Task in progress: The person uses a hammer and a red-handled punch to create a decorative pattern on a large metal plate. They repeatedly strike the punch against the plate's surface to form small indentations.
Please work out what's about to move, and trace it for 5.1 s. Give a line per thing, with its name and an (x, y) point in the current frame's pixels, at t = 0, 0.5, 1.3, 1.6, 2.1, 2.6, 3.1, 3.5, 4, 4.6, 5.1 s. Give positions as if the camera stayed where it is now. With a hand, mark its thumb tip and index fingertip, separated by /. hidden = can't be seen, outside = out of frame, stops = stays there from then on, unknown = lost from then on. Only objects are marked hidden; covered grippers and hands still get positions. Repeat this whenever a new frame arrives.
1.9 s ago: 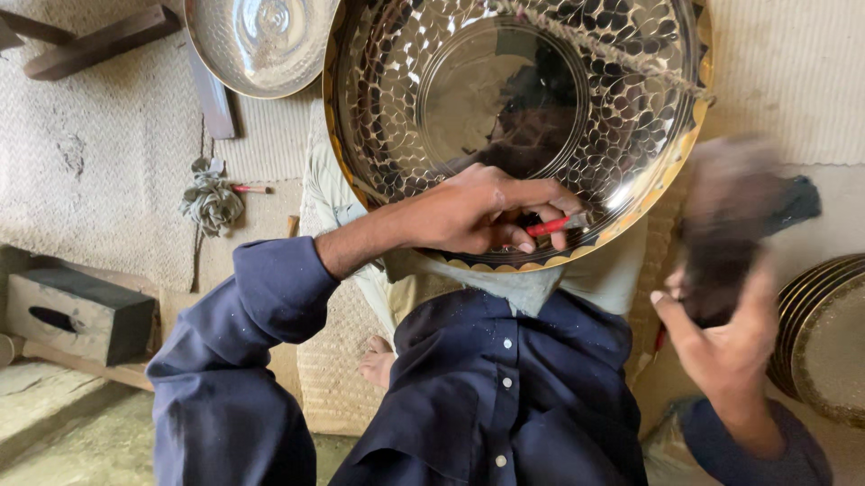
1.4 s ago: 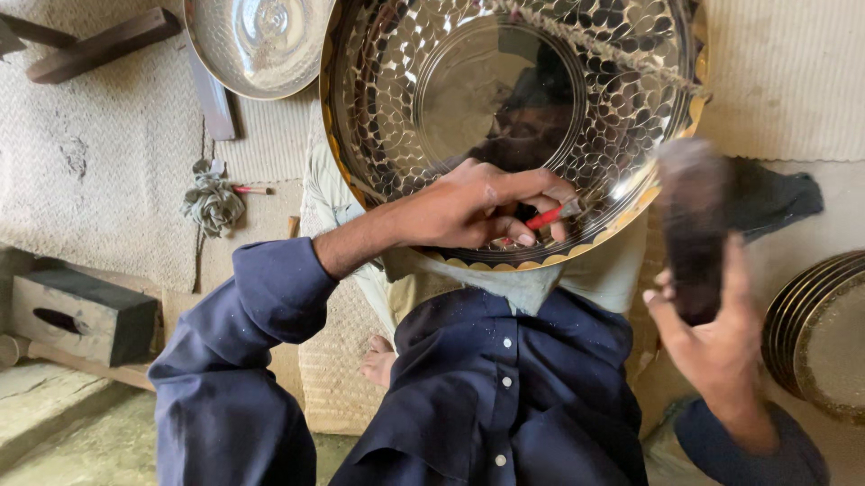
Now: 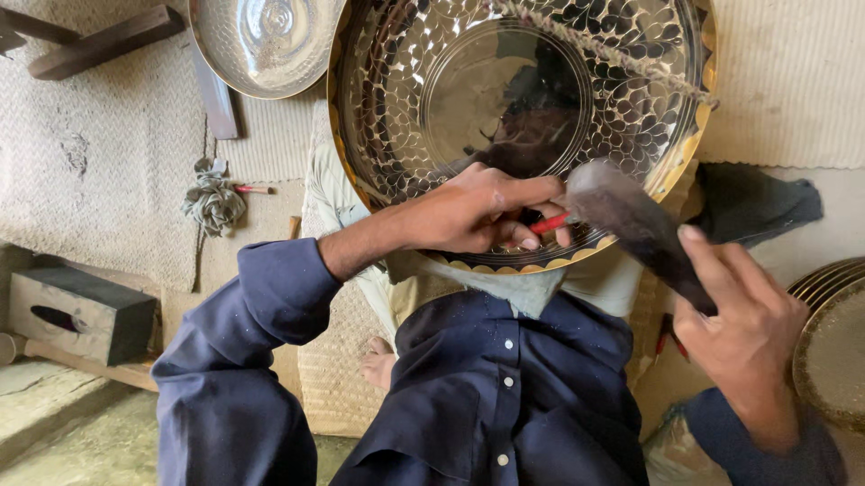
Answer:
red-handled metal punch: (551, 224) (553, 225) (556, 225) (554, 227) (553, 225) (553, 227) (540, 175) (552, 204) stops
dark wooden mallet: (641, 232) (640, 238) (663, 232) (741, 220) (750, 217) (667, 226) (746, 284) (762, 250) (794, 322) (733, 167) (719, 163)
left hand: (517, 231)/(579, 206) (528, 236)/(579, 205) (519, 233)/(579, 211) (522, 236)/(581, 212) (522, 237)/(577, 211) (512, 233)/(581, 209) (530, 205)/(555, 153) (534, 227)/(571, 181) (535, 232)/(570, 183) stops
right hand: (677, 279)/(734, 221) (673, 289)/(698, 229) (657, 293)/(704, 228) (667, 283)/(725, 224) (657, 283)/(731, 214) (661, 283)/(713, 218) (638, 267)/(716, 244) (656, 278)/(751, 249) (731, 291)/(806, 280) (670, 254)/(745, 179) (674, 250)/(741, 176)

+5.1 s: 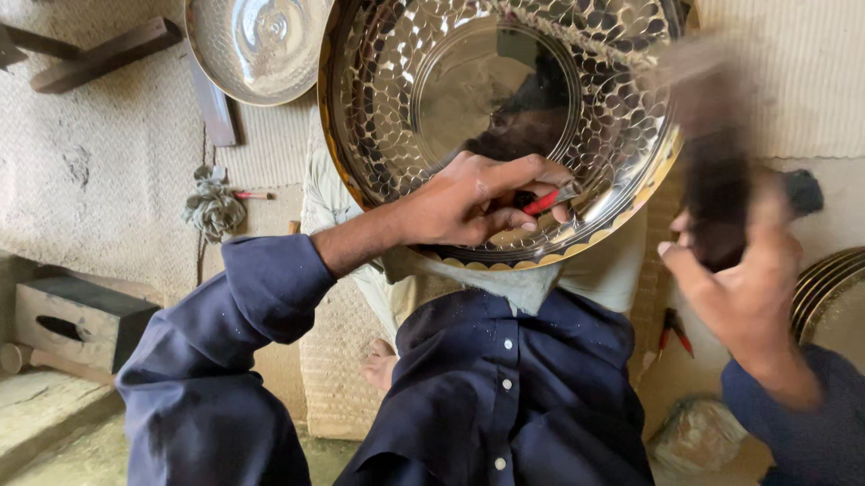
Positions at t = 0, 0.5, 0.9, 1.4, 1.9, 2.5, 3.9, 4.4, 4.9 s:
red-handled metal punch: (549, 200) (549, 203) (551, 209) (551, 211) (544, 183) (552, 192) (552, 197) stops
dark wooden mallet: (714, 155) (759, 145) (659, 190) (708, 175) (684, 196) (774, 243) (634, 180) (639, 188) (682, 176)
right hand: (672, 245)/(736, 168) (667, 239)/(704, 175) (668, 247)/(694, 185) (669, 246)/(729, 180) (651, 259)/(718, 199) (688, 265)/(815, 243) (673, 241)/(734, 160) (685, 247)/(700, 176) (681, 241)/(761, 165)

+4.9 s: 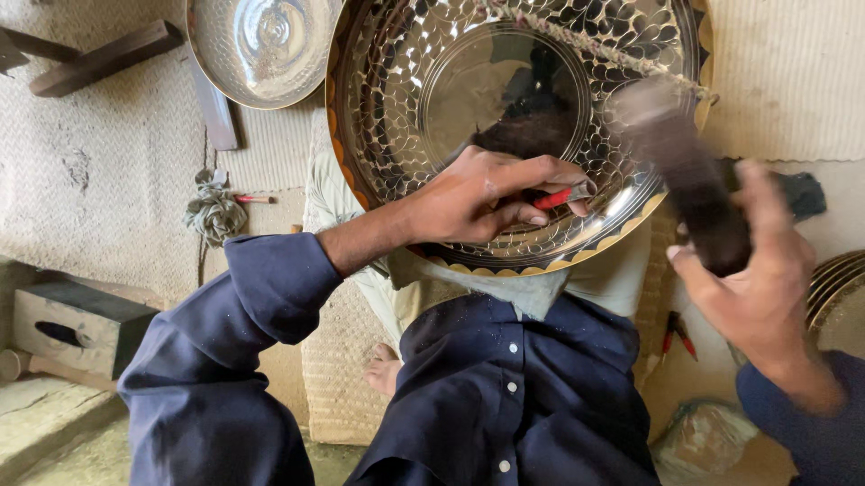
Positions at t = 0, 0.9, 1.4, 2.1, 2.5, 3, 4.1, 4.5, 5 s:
red-handled metal punch: (560, 197) (555, 189) (551, 191) (556, 190) (554, 191) (555, 194) (549, 154) (546, 161) (545, 162)
dark wooden mallet: (684, 175) (706, 175) (629, 177) (666, 169) (643, 174) (725, 161) (674, 141) (631, 138) (659, 129)
left hand: (543, 220)/(584, 172) (543, 214)/(569, 167) (541, 212)/(570, 167) (541, 216)/(573, 167) (542, 218)/(575, 169) (544, 220)/(575, 168) (545, 185)/(559, 129) (543, 185)/(556, 132) (537, 186)/(551, 142)
right hand: (683, 241)/(764, 164) (688, 236)/(766, 182) (702, 235)/(705, 180) (680, 233)/(731, 142) (699, 234)/(700, 169) (689, 240)/(745, 164) (740, 186)/(779, 135) (727, 209)/(711, 136) (714, 193)/(723, 108)

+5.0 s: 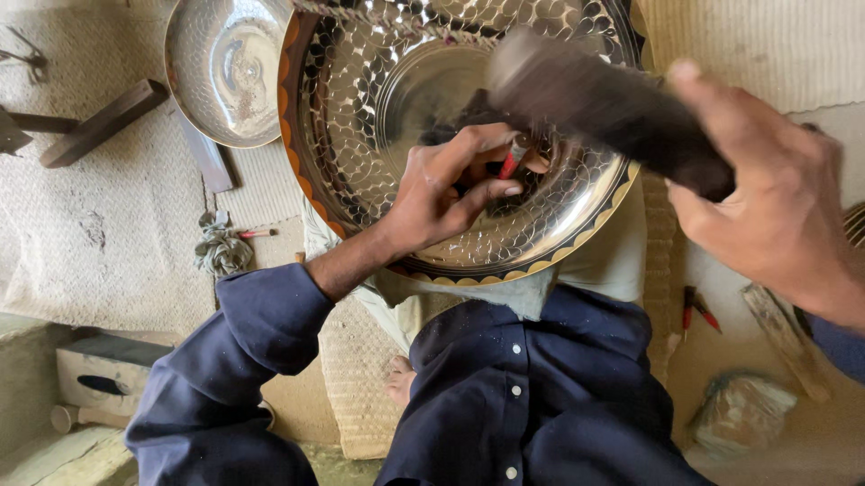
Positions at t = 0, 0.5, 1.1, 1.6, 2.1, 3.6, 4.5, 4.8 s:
dark wooden mallet: (615, 111) (676, 93) (680, 97) (613, 139) (717, 88) (633, 113) (619, 137) (721, 101)
right hand: (687, 166)/(670, 82) (687, 180)/(664, 79) (694, 195)/(680, 102) (695, 186)/(670, 103) (680, 175)/(703, 96) (682, 182)/(671, 109) (698, 182)/(667, 119) (686, 196)/(704, 103)

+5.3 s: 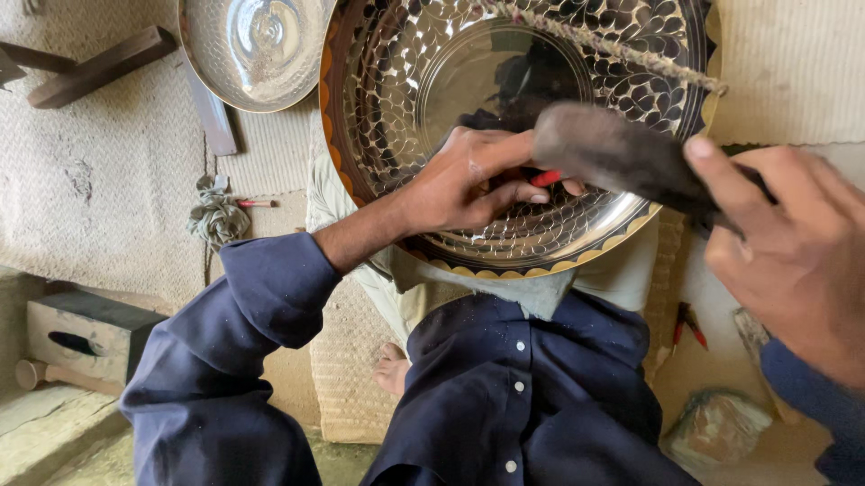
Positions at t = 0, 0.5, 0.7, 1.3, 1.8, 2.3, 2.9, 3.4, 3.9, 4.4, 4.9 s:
red-handled metal punch: (549, 177) (542, 172) (538, 177) (533, 190) (547, 177) (551, 182) (546, 181) (557, 177) (557, 177) (550, 180) (548, 177)
dark wooden mallet: (638, 162) (755, 246) (742, 192) (622, 203) (804, 278) (724, 181) (638, 176) (684, 158) (699, 173) (648, 173) (684, 173)
left hand: (542, 195)/(580, 152) (532, 198)/(559, 150) (528, 207)/(556, 161) (525, 203)/(559, 171) (534, 200)/(567, 161) (537, 205)/(571, 163) stops
right hand: (723, 209)/(756, 160) (650, 249)/(761, 224) (649, 262)/(761, 233) (670, 253)/(713, 216) (744, 267)/(834, 253) (685, 235)/(726, 188) (689, 216)/(753, 150) (688, 225)/(725, 146) (699, 227)/(752, 169) (697, 228)/(755, 149) (710, 229)/(746, 169)

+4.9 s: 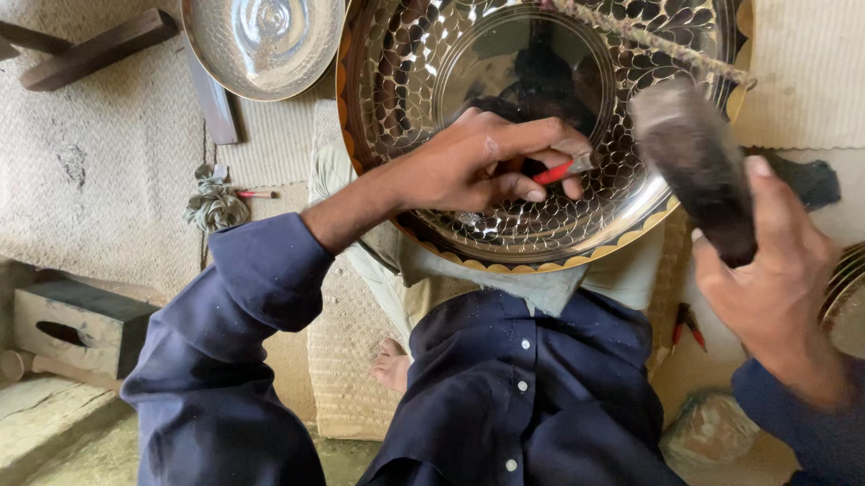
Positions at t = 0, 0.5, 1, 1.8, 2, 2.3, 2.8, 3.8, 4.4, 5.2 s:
red-handled metal punch: (561, 170) (545, 186) (555, 194) (571, 206) (569, 220) (573, 218) (569, 222) (572, 208) (574, 210) (579, 209)
dark wooden mallet: (696, 170) (644, 198) (756, 290) (767, 266) (781, 267) (801, 299) (662, 233) (726, 220) (677, 210) (792, 179)
left hand: (547, 196)/(591, 153) (535, 203)/(573, 169) outside/(422, 455) (566, 245)/(605, 178) (552, 251)/(591, 193) (556, 243)/(601, 190) (556, 243)/(601, 192) (571, 246)/(595, 176) stops
right hand: (719, 228)/(760, 167) (705, 233)/(752, 200) (651, 260)/(770, 241) (648, 293)/(714, 270) (662, 303)/(727, 277) (708, 308)/outside (700, 284)/(748, 242) (711, 279)/(782, 229) (721, 270)/(774, 203) (713, 277)/(784, 192)

